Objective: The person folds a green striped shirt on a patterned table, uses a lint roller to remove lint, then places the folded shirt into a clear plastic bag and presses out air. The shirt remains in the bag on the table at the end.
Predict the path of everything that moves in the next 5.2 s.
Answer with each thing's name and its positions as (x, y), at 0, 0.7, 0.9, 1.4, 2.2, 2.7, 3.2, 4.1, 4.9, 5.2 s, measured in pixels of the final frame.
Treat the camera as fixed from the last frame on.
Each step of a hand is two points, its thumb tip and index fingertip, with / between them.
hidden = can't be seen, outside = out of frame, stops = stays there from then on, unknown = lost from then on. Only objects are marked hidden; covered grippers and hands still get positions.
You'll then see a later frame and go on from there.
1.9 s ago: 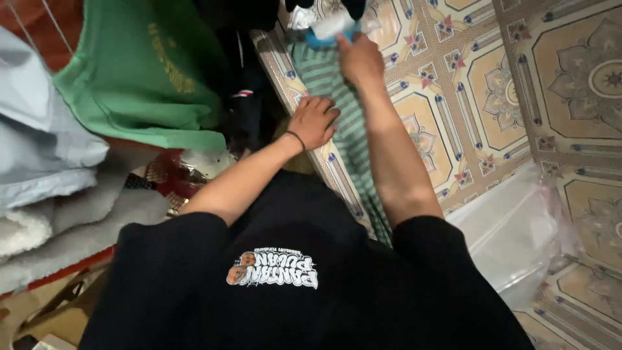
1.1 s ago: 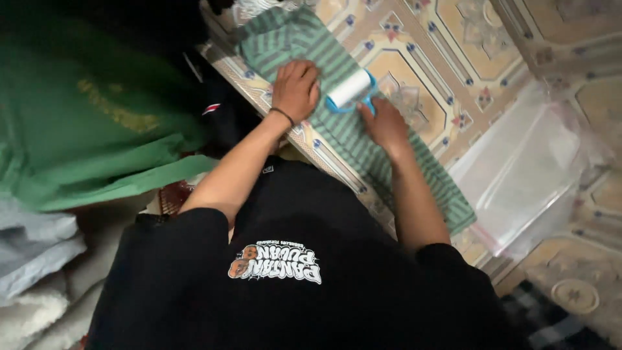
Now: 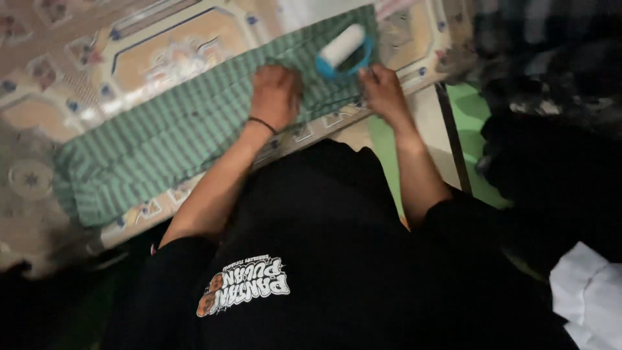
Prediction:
green striped shirt: (224, 112) (244, 106) (236, 108) (221, 112) (170, 133) stops
blue lint roller: (346, 54) (442, 42) (435, 43) stops
left hand: (294, 94)/(295, 80) (365, 94)/(375, 73) (329, 83)/(326, 66) (316, 76)/(309, 62) (231, 83)/(219, 73) (217, 95)/(194, 74) (242, 97)/(227, 88) (264, 115)/(270, 125) (233, 102)/(228, 109) (213, 101)/(214, 104)
right hand: (362, 70)/(371, 85) (408, 65)/(454, 57) (350, 51)/(379, 31) (332, 52)/(347, 36) (236, 105)/(234, 52) (241, 100)/(241, 61) (249, 99)/(249, 64) (262, 90)/(253, 66) (257, 92)/(251, 66) (254, 96)/(251, 65)

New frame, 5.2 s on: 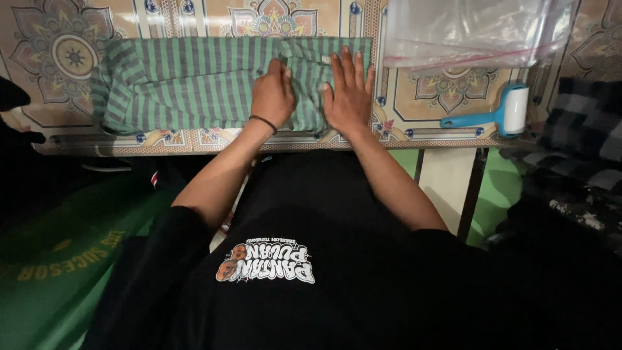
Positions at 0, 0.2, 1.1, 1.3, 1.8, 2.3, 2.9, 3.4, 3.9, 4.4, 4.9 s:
green striped shirt: (231, 85) (231, 84) (229, 85) (234, 86) (248, 84) (243, 82) (229, 83) (233, 80) (235, 84) (228, 97) (231, 97)
blue lint roller: (505, 112) (505, 112) (505, 112) (505, 112) (510, 114) (453, 86) (362, 65) (388, 101) (405, 91) (397, 108) (363, 119)
left hand: (286, 71)/(285, 75) (316, 82)/(295, 78) (316, 125)/(312, 77) (326, 116)/(306, 81) (419, 139)/(442, 124) (378, 90)/(382, 61) (327, 72)/(322, 39) (332, 116)/(305, 121) (322, 121)/(306, 137) (297, 123)/(291, 131) (302, 120)/(301, 104)
right hand: (323, 84)/(334, 54) (322, 83)/(333, 54) (338, 83)/(344, 56) (338, 85)/(338, 66) (455, 125)/(484, 118) (434, 120)/(460, 109) (369, 94)/(373, 79) (382, 133)/(383, 129) (400, 122)/(401, 121) (396, 138)/(394, 134) (377, 143)/(376, 132)

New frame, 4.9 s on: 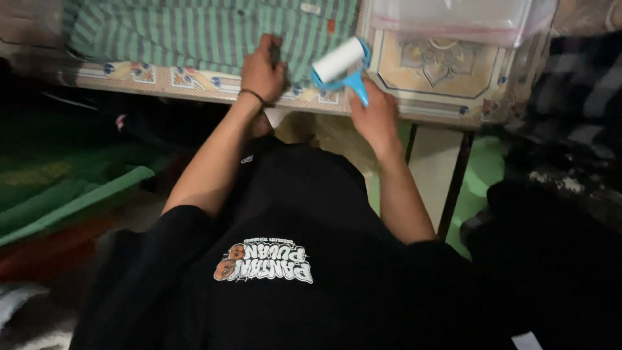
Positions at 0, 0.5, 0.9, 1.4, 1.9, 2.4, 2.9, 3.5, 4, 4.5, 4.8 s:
green striped shirt: (209, 34) (206, 22) (206, 20) (200, 18) (203, 22) (179, 5) (182, 31) (223, 29) (227, 12) (227, 12) (235, 14)
blue lint roller: (342, 67) (289, 15) (246, 22) outside (347, 0) outside outside outside outside outside outside
left hand: (280, 64)/(279, 44) (254, 36)/(252, 30) (226, 3)/(229, 4) (234, 6)/(237, 9) (287, 52)/(290, 34) (277, 71)/(267, 21) (231, 40)/(228, 45) (244, 47)/(239, 44) (254, 30)/outside unknown
right hand: (355, 94)/(355, 85) (313, 50)/(315, 42) (277, 41)/(284, 54) (284, 1)/(295, 5) (336, 49)/(347, 45) outside (277, 10)/(284, 10) (303, 11)/(306, 13) outside/(334, 2) (322, 37)/(333, 37) (330, 48)/(343, 44)

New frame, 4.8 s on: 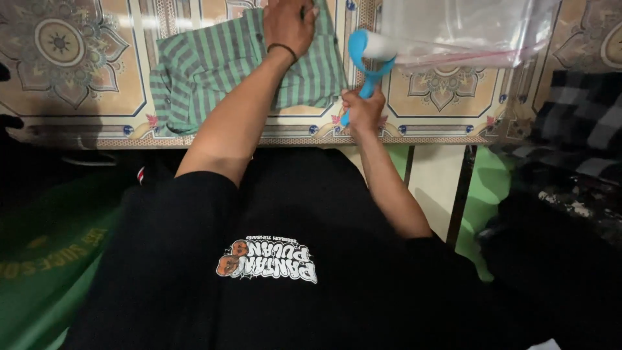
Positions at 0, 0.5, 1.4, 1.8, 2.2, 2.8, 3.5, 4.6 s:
green striped shirt: (248, 66) (241, 69) (239, 72) (238, 71) (236, 71) (234, 76) (250, 62) (247, 67)
blue lint roller: (373, 55) (361, 44) (303, 10) (313, 97) (264, 74) (254, 17) outside (289, 36)
left hand: (312, 9)/(307, 19) (318, 106)/(321, 60) (281, 83)/(259, 56) (263, 88)/(253, 51) (232, 66)/(235, 46) (245, 80)/(242, 69) (308, 89)/(287, 71) (220, 75)/(210, 75)
right hand: (343, 90)/(355, 87) (347, 75)/(351, 78) (310, 31)/(318, 29) (320, 115)/(333, 108) (279, 90)/(293, 83) (271, 37)/(280, 41) (313, 31)/(324, 34) (299, 59)/(307, 66)

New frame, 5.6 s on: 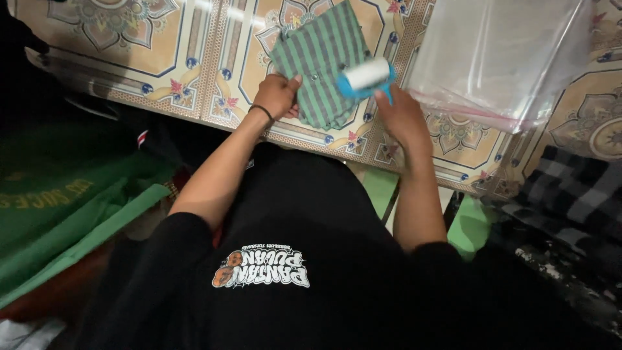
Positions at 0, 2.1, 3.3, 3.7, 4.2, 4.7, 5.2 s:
green striped shirt: (323, 66) (335, 21) (333, 68) (328, 76) (330, 73) (361, 88) (377, 107)
blue lint roller: (368, 80) (435, 65) (366, 90) (328, 83) (338, 114) (472, 142) (495, 162)
left hand: (303, 77)/(301, 99) (341, 28)/(352, 17) (318, 56)/(313, 33) (295, 42)/(301, 44) (322, 60)/(309, 37) (355, 83)/(363, 63) (377, 103)/(382, 77)
right hand: (367, 91)/(383, 92) (438, 89)/(417, 94) (374, 105)/(376, 94) (336, 106)/(350, 90) (346, 132)/(361, 140) (450, 155)/(454, 149) (452, 146)/(488, 153)

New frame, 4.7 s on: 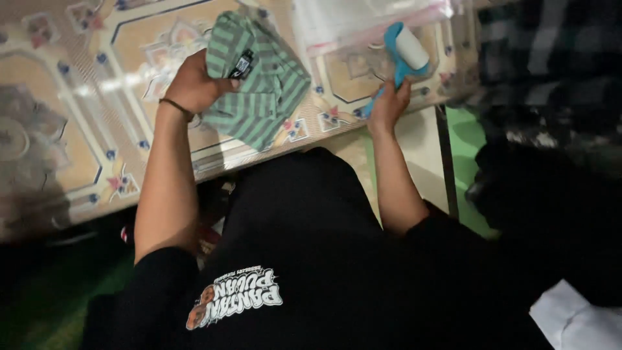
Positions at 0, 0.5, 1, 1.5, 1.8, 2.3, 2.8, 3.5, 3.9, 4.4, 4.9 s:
green striped shirt: (253, 83) (277, 91) (199, 10) (208, 54) (211, 56) (204, 57) (216, 56) stops
blue lint roller: (405, 55) (444, 58) stops
clear plastic bag: hidden hidden hidden outside outside outside (230, 46) (182, 95) (193, 95) (113, 84) (158, 86)
left hand: (236, 85)/(234, 61) (267, 90)/(259, 62) (202, 74)/(194, 40) (273, 77)/(240, 63) (275, 77)/(243, 65) (273, 72)/(240, 63) (212, 67)/(217, 71) (169, 120)/(172, 112) (150, 128)/(150, 133) outside (160, 163)/(144, 135)
right hand: (391, 81)/(393, 73) (379, 76)/(416, 60) outside outside outside outside (266, 104)/(255, 94) (184, 67)/(175, 62) (203, 38)/(202, 39) outside (229, 84)/(230, 85)

